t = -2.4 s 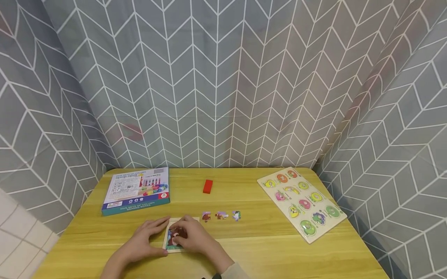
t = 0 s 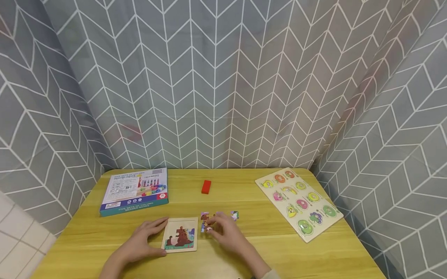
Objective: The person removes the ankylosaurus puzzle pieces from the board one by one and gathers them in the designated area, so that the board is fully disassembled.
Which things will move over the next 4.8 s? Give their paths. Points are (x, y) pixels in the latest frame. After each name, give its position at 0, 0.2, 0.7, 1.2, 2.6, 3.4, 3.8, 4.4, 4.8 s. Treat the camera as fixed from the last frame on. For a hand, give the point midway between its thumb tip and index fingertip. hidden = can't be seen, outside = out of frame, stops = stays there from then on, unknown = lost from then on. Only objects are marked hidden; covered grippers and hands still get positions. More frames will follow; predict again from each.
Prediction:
right hand: (204, 229) (203, 232) (202, 234) (202, 234) (202, 233) (196, 222) (184, 222) (175, 233) (176, 234)

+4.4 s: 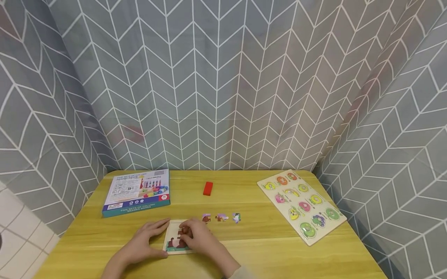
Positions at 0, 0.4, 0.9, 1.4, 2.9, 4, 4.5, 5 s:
brown cross-shaped jigsaw piece: (182, 233) (182, 234) (182, 234) (182, 234) (182, 234) (181, 229) (185, 224) (212, 216)
right hand: (177, 235) (178, 236) (179, 235) (179, 235) (179, 235) (177, 229) (182, 223) (208, 216)

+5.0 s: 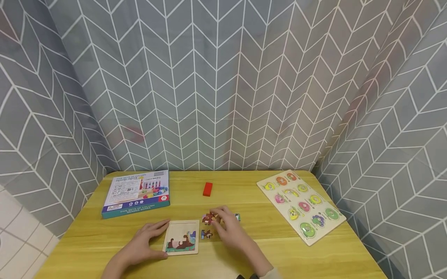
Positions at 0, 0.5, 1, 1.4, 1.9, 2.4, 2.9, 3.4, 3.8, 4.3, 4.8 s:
brown cross-shaped jigsaw piece: (212, 217) (225, 225) (221, 234) stops
right hand: (208, 217) (223, 224) (218, 234) (219, 236) (220, 236) (220, 236) (220, 232) (215, 225) (197, 228) (185, 236) (187, 240)

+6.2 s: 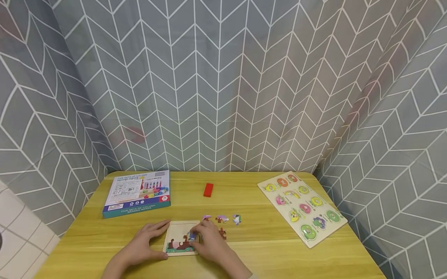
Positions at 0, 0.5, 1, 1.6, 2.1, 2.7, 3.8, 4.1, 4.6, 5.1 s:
blue and purple jigsaw piece with brown tab: (192, 236) (192, 236) (193, 231) (205, 215) (216, 214) (244, 218) (238, 232) stops
right hand: (187, 240) (187, 241) (190, 233) (203, 216) (214, 216) (242, 221) (235, 234) stops

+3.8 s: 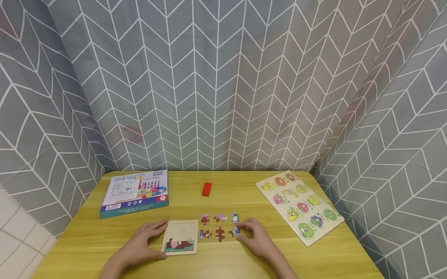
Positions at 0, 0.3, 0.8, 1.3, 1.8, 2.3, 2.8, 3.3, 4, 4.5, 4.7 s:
right hand: (233, 233) (234, 234) (235, 234) (235, 231) (230, 218) (216, 215) (200, 219) (182, 226) (170, 239) (170, 243) (170, 244)

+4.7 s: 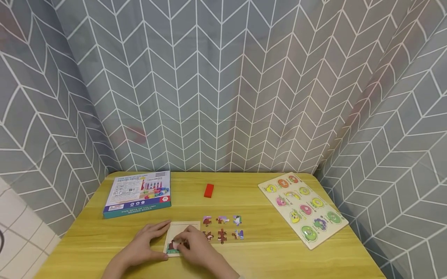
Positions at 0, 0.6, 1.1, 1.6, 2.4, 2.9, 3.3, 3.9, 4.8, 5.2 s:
teal and brown jigsaw corner piece: (172, 248) (173, 247) (173, 247) (172, 246) (172, 247) (172, 246) (173, 243) (182, 220) (212, 232) (216, 239)
right hand: (172, 245) (170, 245) (170, 245) (169, 248) (168, 249) (168, 247) (169, 243) (180, 222) (210, 234) (213, 243)

